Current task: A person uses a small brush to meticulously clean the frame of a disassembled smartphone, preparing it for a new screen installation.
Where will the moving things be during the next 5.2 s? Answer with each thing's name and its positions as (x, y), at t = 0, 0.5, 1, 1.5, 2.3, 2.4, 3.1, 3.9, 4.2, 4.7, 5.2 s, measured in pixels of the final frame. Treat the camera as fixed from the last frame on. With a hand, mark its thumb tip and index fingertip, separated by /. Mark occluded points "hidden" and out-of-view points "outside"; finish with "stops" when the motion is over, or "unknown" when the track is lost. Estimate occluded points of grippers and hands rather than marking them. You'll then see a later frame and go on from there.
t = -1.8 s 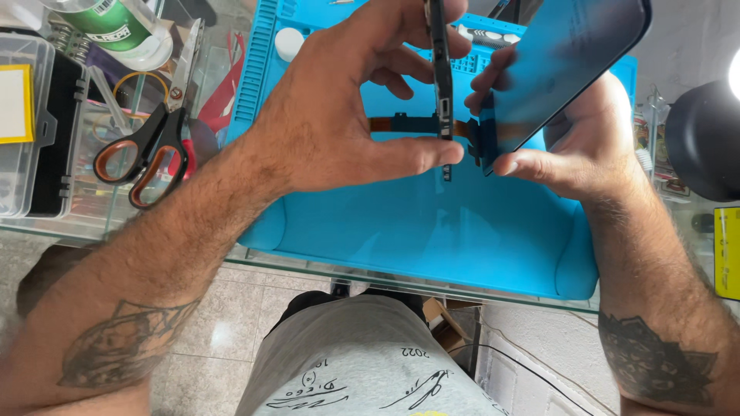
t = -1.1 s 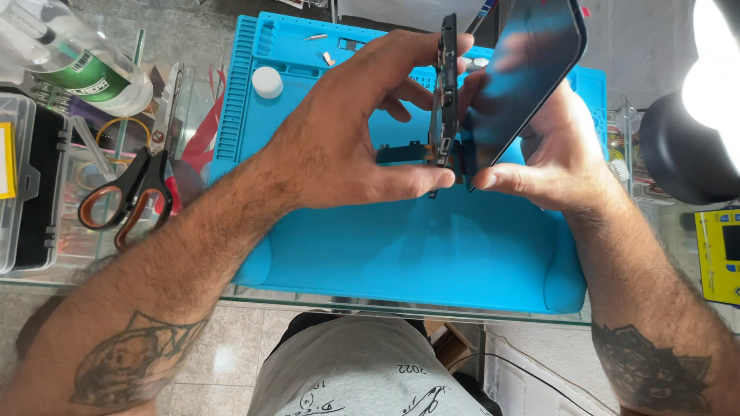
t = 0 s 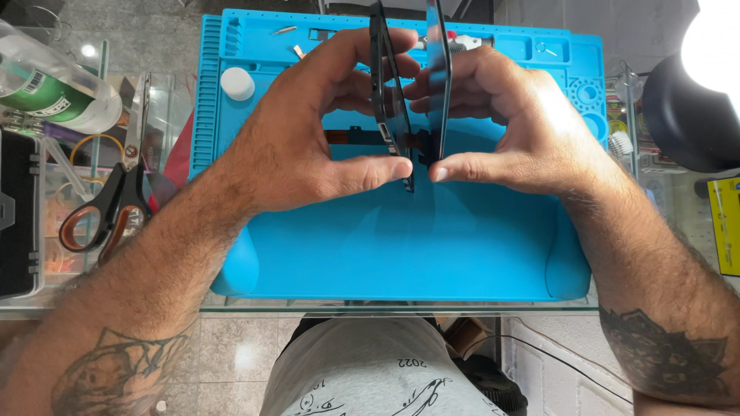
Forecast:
black smartphone frame: (391, 95) (392, 91) (380, 102) (375, 101) (368, 96) (371, 97) (370, 91) (369, 84) (371, 84) (379, 88) (377, 81)
phone screen with flex cable: (438, 79) (455, 73) (455, 76) (460, 73) (446, 70) (466, 70) (430, 65) (445, 76) (448, 75) (447, 79) (457, 60)
left hand: (412, 176)/(410, 48) (411, 171)/(408, 46) (390, 183)/(412, 51) (387, 178)/(409, 49) (379, 170)/(393, 48) (385, 173)/(399, 50) (387, 161)/(389, 42) (386, 156)/(382, 40) (389, 156)/(382, 40) (396, 158)/(385, 42) (398, 155)/(388, 34)
right hand: (443, 194)/(433, 88) (445, 181)/(421, 71) (440, 179)/(434, 75) (444, 178)/(439, 75) (445, 179)/(440, 79) (456, 172)/(444, 72) (454, 170)/(449, 71) (438, 180)/(426, 83) (440, 177)/(425, 79) (435, 179)/(418, 76) (444, 169)/(421, 77)

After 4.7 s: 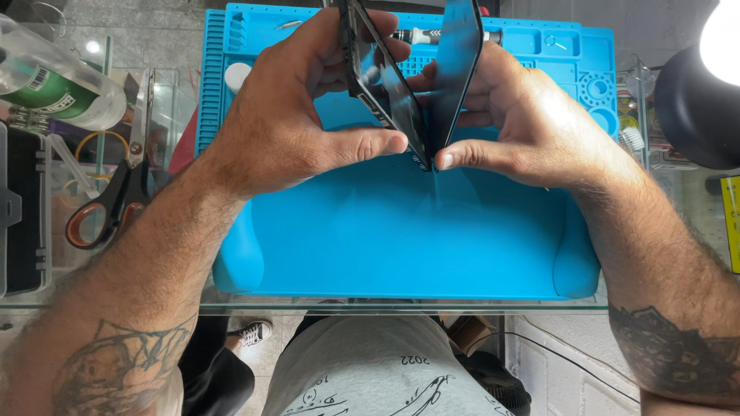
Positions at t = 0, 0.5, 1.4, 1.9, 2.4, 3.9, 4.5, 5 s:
black smartphone frame: (387, 83) (385, 75) (388, 90) (391, 88) (392, 89) (376, 108) (340, 155) (334, 175)
phone screen with flex cable: (456, 74) (466, 54) (462, 71) (465, 66) (469, 71) (453, 99) (441, 106) (432, 107)
left hand: (404, 155)/(393, 35) (406, 152)/(397, 27) (406, 161)/(409, 49) (406, 162)/(407, 36) (406, 160)/(396, 5) (398, 180)/(356, 8) (359, 210)/(312, 112) (353, 224)/(319, 141)
right hand: (443, 176)/(426, 71) (452, 165)/(429, 72) (448, 167)/(423, 86) (447, 167)/(427, 84) (448, 175)/(420, 99) (440, 182)/(423, 95) (434, 188)/(411, 105) (434, 193)/(419, 124)

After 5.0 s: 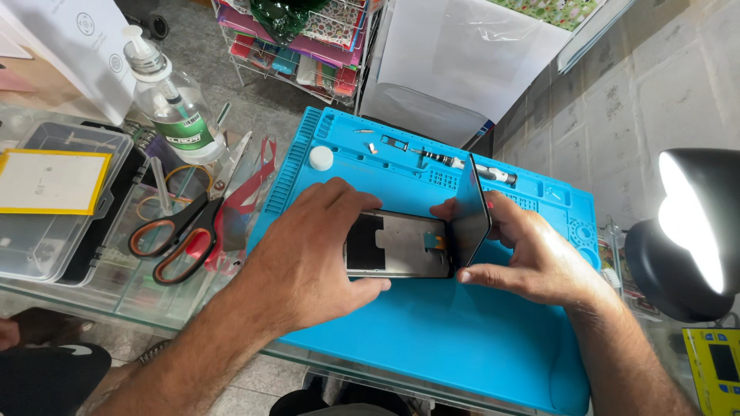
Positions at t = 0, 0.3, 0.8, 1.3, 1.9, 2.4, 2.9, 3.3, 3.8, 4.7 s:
black smartphone frame: (394, 245) (354, 250) (296, 263) (296, 263) (294, 264) (294, 264) (294, 264) (294, 264) (294, 264) (323, 271)
phone screen with flex cable: (471, 215) (441, 216) (352, 215) (356, 209) (358, 211) (352, 207) (346, 223) (354, 231) (341, 250) (335, 264)
left hand: (384, 295)/(378, 218) (340, 300)/(337, 218) (287, 316)/(278, 235) (304, 324)/(272, 223) (352, 279)/(358, 273) (344, 285)/(355, 280) (349, 316)/(330, 250) (313, 331)/(270, 248) (239, 396)/(226, 378) (291, 306)/(282, 204)
right hand: (463, 282)/(455, 225) (437, 288)/(427, 211) (375, 292)/(357, 210) (376, 285)/(352, 205) (380, 286)/(356, 206) (383, 287)/(355, 201) (385, 293)/(358, 208) (388, 291)/(365, 208) (376, 296)/(354, 222) (371, 302)/(345, 223)

